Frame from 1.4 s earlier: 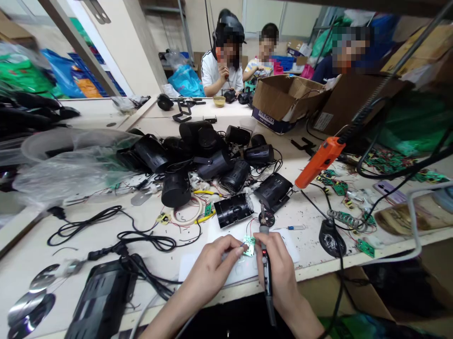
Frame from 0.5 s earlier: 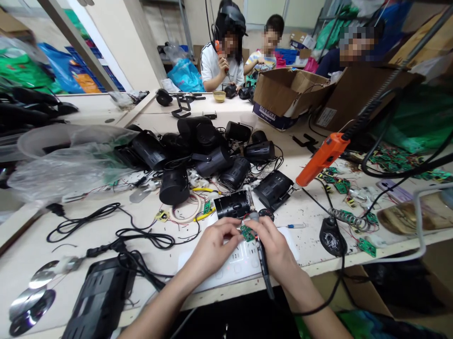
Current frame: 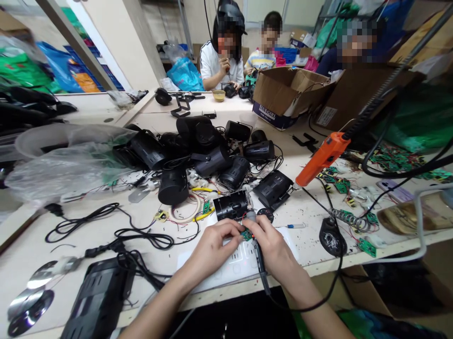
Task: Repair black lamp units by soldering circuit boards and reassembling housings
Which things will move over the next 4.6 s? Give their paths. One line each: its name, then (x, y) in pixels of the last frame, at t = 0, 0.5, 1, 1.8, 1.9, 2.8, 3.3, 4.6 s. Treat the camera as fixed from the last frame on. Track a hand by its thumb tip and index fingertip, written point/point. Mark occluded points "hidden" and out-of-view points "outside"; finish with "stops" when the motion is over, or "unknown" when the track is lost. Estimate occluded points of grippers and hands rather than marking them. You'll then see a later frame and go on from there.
soldering iron: (257, 247) (293, 279) (285, 287) (281, 287) (279, 288) (284, 285) (286, 286) (280, 280)
right hand: (253, 232)/(239, 223) (287, 286)/(275, 257) (277, 284)/(266, 266) (273, 284)/(261, 267) (272, 285)/(260, 269) (277, 282)/(266, 266) (279, 282)/(267, 266) (274, 279)/(262, 264)

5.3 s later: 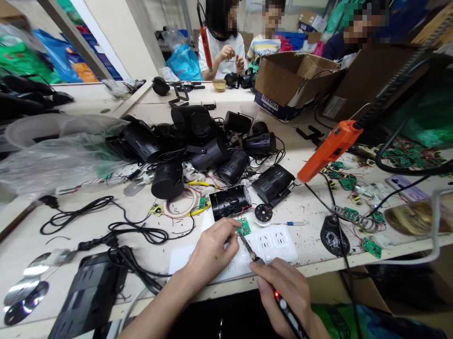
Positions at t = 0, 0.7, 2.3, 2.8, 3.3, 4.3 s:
soldering iron: (271, 287) (281, 291) hidden hidden (416, 258) (411, 252)
green circuit board with red wires: (243, 227) (243, 228) (187, 206) stops
bundled black power cord: (132, 263) (132, 263) (111, 268) (176, 238) (232, 213) (250, 223)
left hand: (233, 235)/(234, 244) (233, 234)/(234, 244) (108, 234)/(107, 244) unknown
right hand: (265, 279)/(251, 267) (275, 285)/(262, 271) unknown

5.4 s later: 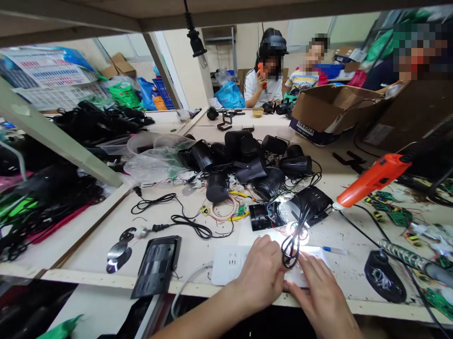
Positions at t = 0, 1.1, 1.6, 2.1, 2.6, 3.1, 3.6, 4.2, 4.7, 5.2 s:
soldering iron: (428, 267) (428, 267) (354, 274) (298, 279) (267, 274) (256, 277) (252, 273) (248, 274) (255, 274) (252, 272)
bundled black power cord: (294, 240) (242, 194) stops
green circuit board with yellow transformer: (205, 210) (204, 211) (205, 211) (199, 207) (213, 215) (220, 226) (220, 225) (222, 225) (223, 223) (225, 223)
black power cord with plug: (151, 202) (151, 202) (151, 202) (150, 216) (157, 215) (163, 215) (162, 214) (160, 214) (161, 211) (162, 210)
left hand: (281, 266)/(283, 274) (198, 215)/(197, 214) (200, 215)/(202, 211) (199, 209)/(192, 198) (210, 221)/(212, 224) (214, 235)/(222, 225) (213, 238)/(222, 226) (213, 237)/(223, 225) (216, 235)/(225, 222) (219, 235)/(226, 222)

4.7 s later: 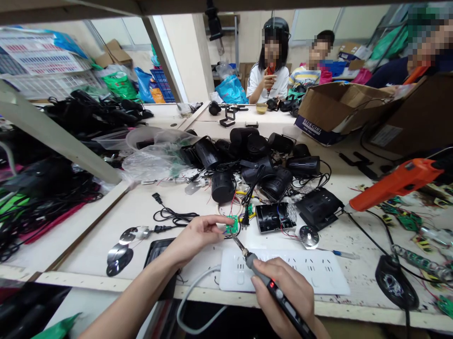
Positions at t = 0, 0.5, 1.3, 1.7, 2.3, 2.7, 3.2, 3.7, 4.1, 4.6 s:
soldering iron: (268, 281) (265, 278) (346, 308) outside outside outside stops
green circuit board with red wires: (249, 209) (249, 209) (249, 209) (249, 209) (249, 209) (249, 209) (272, 215) (300, 222) (273, 241) (279, 258)
bundled black power cord: (249, 194) (249, 194) (249, 194) (249, 194) (249, 194) (249, 194) (249, 194) (249, 205) (249, 216) (218, 228)
green circuit board with yellow transformer: (232, 225) (234, 225) (201, 203) (370, 260) hidden hidden hidden hidden hidden hidden
black power cord with plug: (171, 216) (172, 216) (160, 196) stops
round LED disc: (309, 236) (309, 236) (309, 236) (309, 236) (309, 236) (309, 236) (309, 236) (311, 225) (308, 222) hidden
left hand: (225, 239)/(233, 224) (228, 239)/(235, 224) (201, 214)/(202, 206) (387, 268)/(370, 268) (310, 205)/(298, 204) (254, 214)/(249, 214) (285, 197)/(280, 203) (288, 196)/(287, 202) (253, 231)/(253, 237) (264, 228)/(269, 200)
right hand: (259, 279)/(254, 265) (257, 276)/(250, 265) (342, 305)/(338, 292) outside outside (435, 290)/(451, 297) (312, 247)/(305, 247) (316, 239)/(312, 241) (317, 236)/(309, 239) (320, 237)/(315, 237)

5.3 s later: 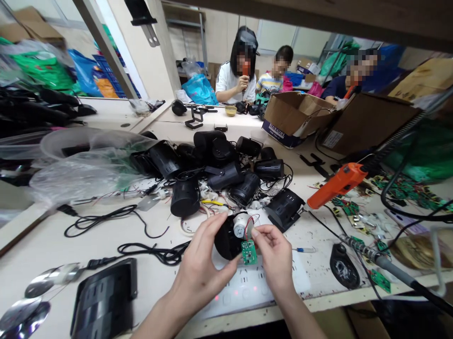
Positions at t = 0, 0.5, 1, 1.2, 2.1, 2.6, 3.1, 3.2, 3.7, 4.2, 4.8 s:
green circuit board with red wires: (249, 251) (249, 254) (250, 256) stops
left hand: (232, 250)/(227, 215) (231, 252)/(229, 217) (231, 251)/(229, 218) (232, 251)/(230, 219) (234, 253)/(229, 222) (235, 254)/(230, 223) (236, 253)/(228, 224) (236, 253)/(228, 224) (237, 251)/(228, 224) (237, 253)/(226, 228) (235, 252)/(222, 229)

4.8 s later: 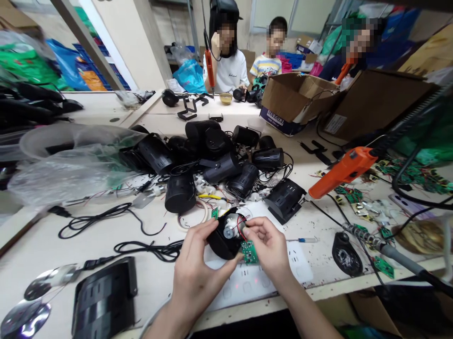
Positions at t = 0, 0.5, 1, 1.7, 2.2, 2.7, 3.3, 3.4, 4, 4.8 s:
green circuit board with red wires: (249, 251) (248, 256) (248, 256) (249, 255) (249, 255) (251, 254) (254, 253) (254, 253) (250, 269) (244, 246)
open black lamp housing with motor: (227, 235) (227, 238) (226, 237) (227, 237) (227, 237) (228, 238) (232, 239) (232, 239) (237, 228) (247, 214)
left hand: (233, 248)/(218, 224) (231, 249)/(220, 223) (231, 250)/(218, 224) (230, 250)/(218, 221) (230, 249)/(219, 221) (231, 249)/(221, 221) (233, 251)/(224, 223) (233, 250)/(225, 223) (236, 245)/(237, 218) (212, 228)/(224, 214)
right hand: (244, 229)/(244, 227) (246, 231)/(242, 234) (247, 230)/(244, 232) (246, 228)/(243, 232) (245, 228)/(242, 231) (247, 230)/(241, 228) (247, 231)/(243, 228) (246, 230)/(243, 228) (248, 233)/(247, 236) (262, 170)/(261, 174)

